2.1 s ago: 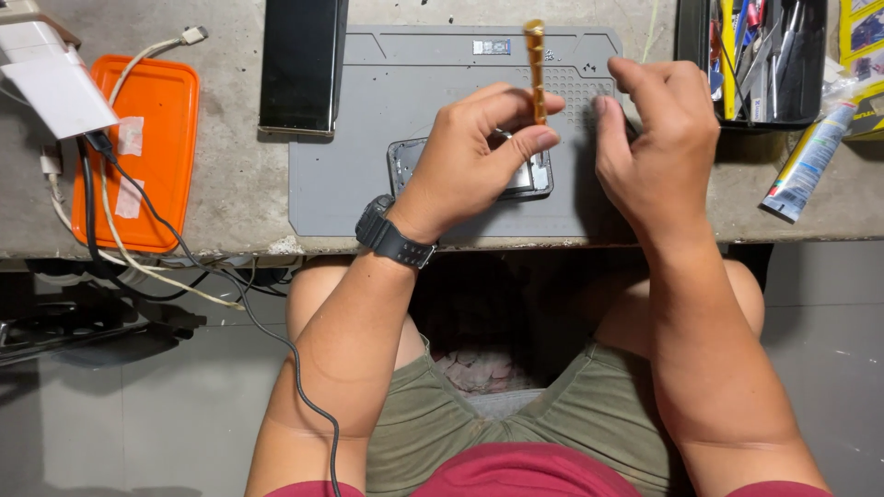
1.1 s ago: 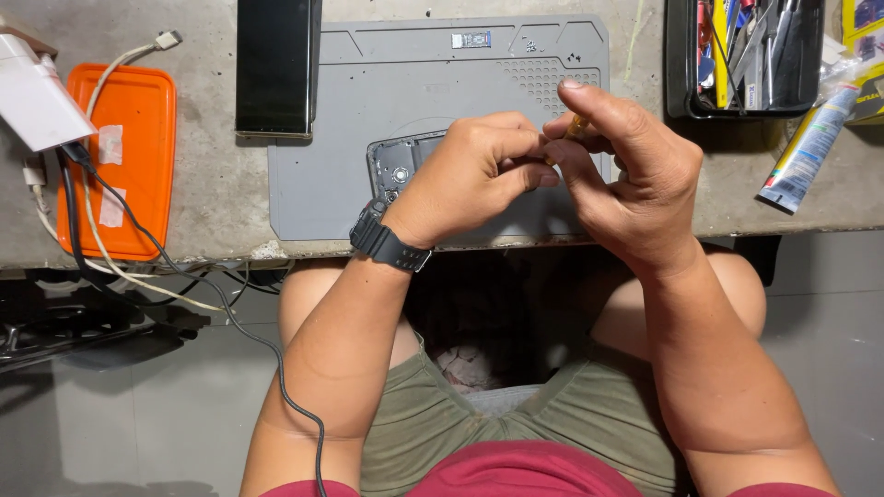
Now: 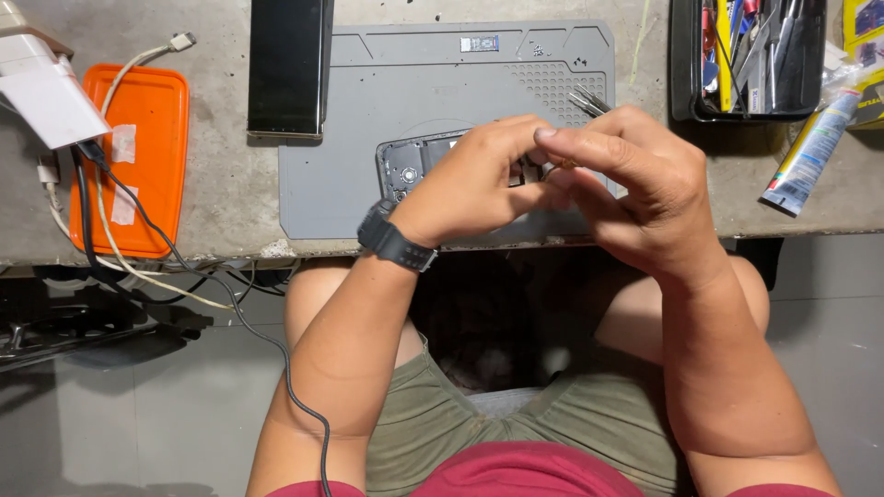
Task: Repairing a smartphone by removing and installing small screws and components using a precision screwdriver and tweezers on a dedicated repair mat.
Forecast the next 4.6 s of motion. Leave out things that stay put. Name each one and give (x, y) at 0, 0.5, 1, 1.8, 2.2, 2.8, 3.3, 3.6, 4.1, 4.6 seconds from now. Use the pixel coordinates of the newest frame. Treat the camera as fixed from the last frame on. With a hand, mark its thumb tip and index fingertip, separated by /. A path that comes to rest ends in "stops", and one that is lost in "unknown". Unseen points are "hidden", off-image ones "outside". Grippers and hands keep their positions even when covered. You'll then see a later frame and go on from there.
gold precision screwdriver: (561, 163) (572, 161) (567, 158) (546, 129) (532, 105) (518, 95) (508, 89) stops
metal tweezers: (602, 110) (602, 110) (602, 110) (585, 123) (582, 189) (580, 182) (577, 184) (595, 152) (596, 81) (604, 113)
left hand: (558, 181)/(547, 178) (550, 182)/(548, 180) (556, 183)/(561, 176) (557, 172)/(541, 163) (546, 148)/(541, 135) (538, 136)/(533, 121) (532, 127)/(526, 115) stops
right hand: (563, 165)/(550, 135) (552, 168)/(556, 127) (572, 159)/(563, 117) (587, 120)/(579, 109) (575, 195)/(554, 181) (574, 182)/(559, 170) (565, 184)/(552, 173) (577, 147)/(573, 138) (601, 78)/(598, 71) (599, 107)/(601, 96)

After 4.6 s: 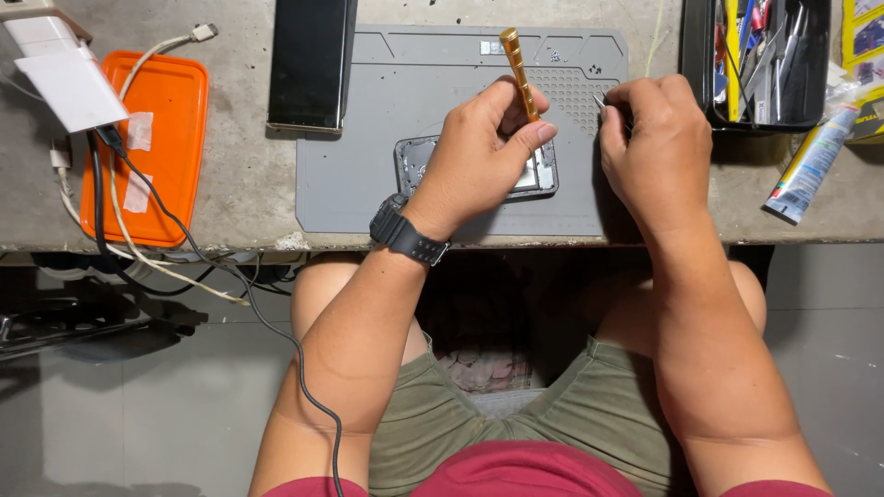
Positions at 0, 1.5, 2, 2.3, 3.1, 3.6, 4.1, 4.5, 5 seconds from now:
gold precision screwdriver: (524, 86) (596, 129) (594, 130) (588, 137) (582, 140) (591, 132) (588, 133) (554, 116) (545, 106)
metal tweezers: (616, 116) (631, 150) hidden hidden hidden hidden hidden hidden (604, 155)
left hand: (546, 127)/(543, 114) (543, 130)/(566, 120) (540, 134)/(566, 124) (547, 150)/(578, 133) (573, 168)/(552, 159) (568, 157)/(585, 137) (570, 157)/(582, 155) (576, 150)/(530, 142) (572, 140)/(525, 139)
right hand: (611, 110)/(613, 100) (591, 125)/(612, 74) (591, 127)/(609, 80) (569, 126)/(587, 101) (585, 138)/(585, 95) (592, 135)/(595, 86) (604, 129)/(615, 66) (606, 119)/(601, 93) (593, 154)/(582, 136)

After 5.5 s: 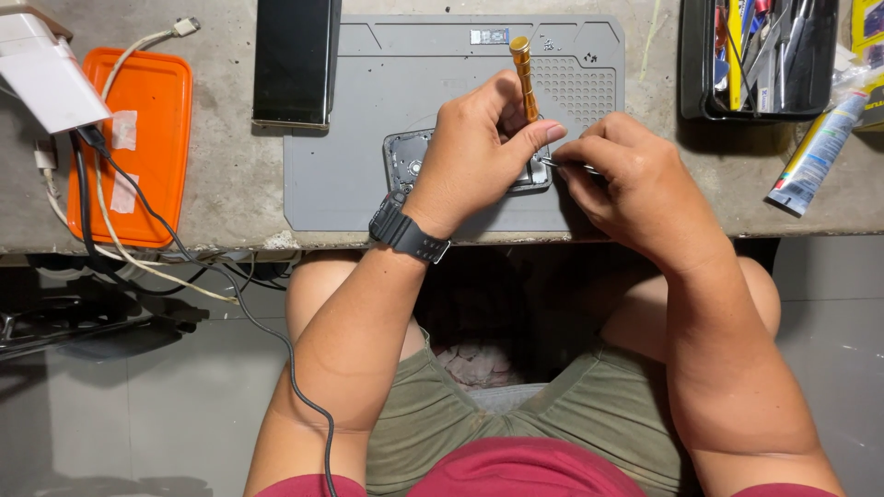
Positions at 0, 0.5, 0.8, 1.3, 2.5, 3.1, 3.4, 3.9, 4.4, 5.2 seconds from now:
gold precision screwdriver: (528, 94) (528, 94) (525, 88) (521, 93) (596, 112) (597, 107) (595, 106) (578, 99) (578, 97) (577, 105)
metal tweezers: (580, 167) (580, 167) (612, 125) (615, 78) hidden (654, 107) stops
left hand: (556, 129)/(522, 125) (556, 129)/(521, 125) (556, 125)/(525, 122) (553, 122)/(528, 120) (574, 141)/(570, 137) (509, 96)/(530, 82) (530, 105)/(547, 91) (572, 132)/(569, 125) (563, 131)/(558, 122) (564, 135)/(566, 117)
right hand: (566, 170)/(559, 156) (563, 167)/(556, 155) (591, 117)/(588, 108) (605, 76)/(607, 66) (573, 117)/(608, 53) (589, 102)/(624, 41) (585, 100)/(619, 39) (563, 98)/(577, 51) (574, 99)/(575, 39) (573, 102)/(573, 47)

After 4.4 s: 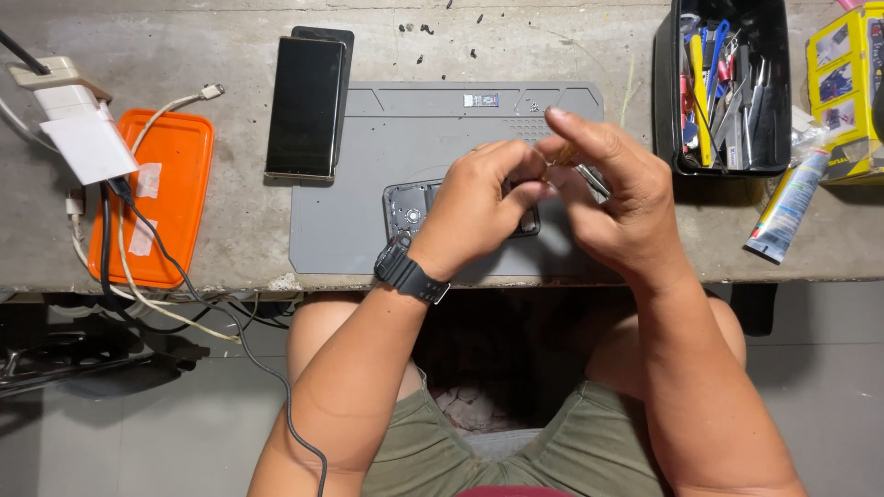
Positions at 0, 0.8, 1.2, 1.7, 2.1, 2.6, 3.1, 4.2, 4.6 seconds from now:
gold precision screwdriver: (559, 157) (558, 164) (546, 171) (513, 154) (500, 154) (487, 146) (488, 145) (478, 143) (464, 143)
metal tweezers: (595, 184) (595, 184) (595, 184) (595, 184) (585, 170) (560, 214) (555, 213) (571, 160) (572, 137)
left hand: (549, 186)/(543, 178) (549, 189)/(550, 174) (542, 193)/(556, 183) (542, 179)/(521, 177) (538, 170)/(511, 177) (528, 153)/(506, 168) (528, 153)/(507, 168) (516, 147)/(499, 160) (505, 147)/(484, 159)
right hand: (555, 160)/(551, 112) (554, 163)/(550, 119) (543, 171)/(538, 136) (579, 155)/(577, 126) (587, 174)/(584, 153) (558, 207)/(547, 200) (556, 205)/(545, 200) (569, 149)/(562, 139) (592, 127)/(589, 121)

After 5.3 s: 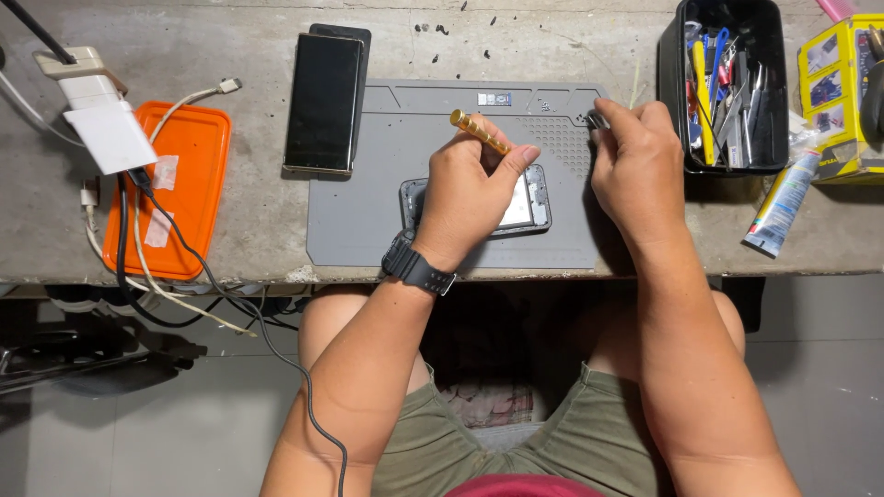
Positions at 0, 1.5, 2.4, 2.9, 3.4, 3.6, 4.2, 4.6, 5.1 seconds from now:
gold precision screwdriver: (490, 139) (490, 139) (489, 139) (515, 111) (585, 152) (587, 143) (579, 145) (579, 146) (573, 135)
metal tweezers: (602, 127) (601, 123) (606, 123) (612, 164) (618, 167) stops
left hand: (529, 144)/(507, 154) (533, 150)/(509, 162) (532, 151)/(510, 161) (543, 140)/(539, 126) (565, 171)/(569, 160) (519, 151)/(537, 130) (509, 155)/(530, 134) (509, 155)/(530, 134) (552, 162)/(559, 155)
right hand: (602, 131)/(598, 104) (605, 114)/(604, 108) (603, 122)/(606, 104) (605, 155)/(601, 130) (570, 152)/(601, 106) (575, 140)/(609, 95) (566, 140)/(595, 92) (567, 140)/(595, 97) (552, 134)/(571, 93)

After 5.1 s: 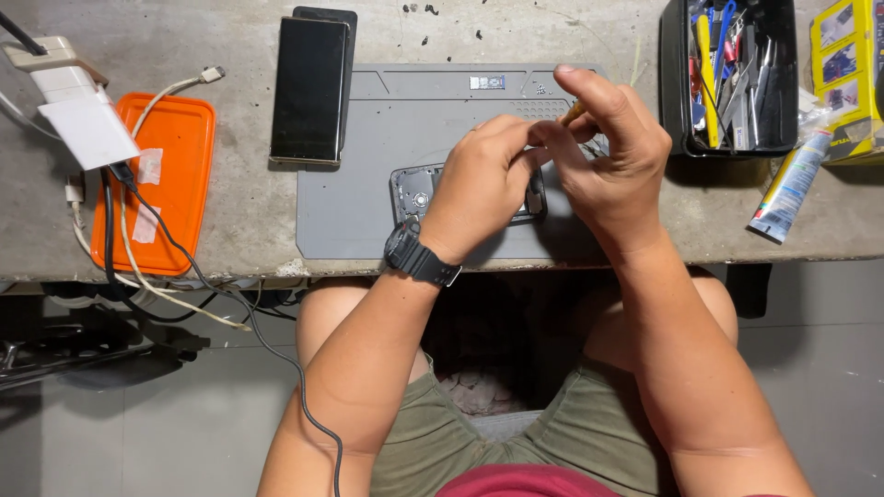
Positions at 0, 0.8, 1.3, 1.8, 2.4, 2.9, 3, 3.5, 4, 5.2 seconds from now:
gold precision screwdriver: (566, 119) (560, 122) (565, 121) (559, 121) (563, 113) (527, 89) (524, 88) (509, 82) stops
metal tweezers: (597, 149) (597, 149) (597, 149) (597, 149) (597, 149) (605, 147) (604, 151) (563, 163) (563, 165) (598, 119)
left hand: (545, 148)/(553, 140) (546, 157)/(549, 144) (546, 149)/(553, 143) (552, 149)/(540, 136) (549, 142)/(561, 121) (538, 125)/(539, 109) (537, 124)/(537, 108) (525, 113)/(522, 98) stops
right hand: (545, 118)/(562, 74) (561, 121)/(553, 77) (566, 121)/(557, 81) (571, 123)/(562, 70) (571, 117)/(596, 65) (600, 152)/(599, 136) (595, 148)/(591, 137) (565, 168)/(551, 155) (563, 166)/(551, 157) (605, 124)/(595, 101)

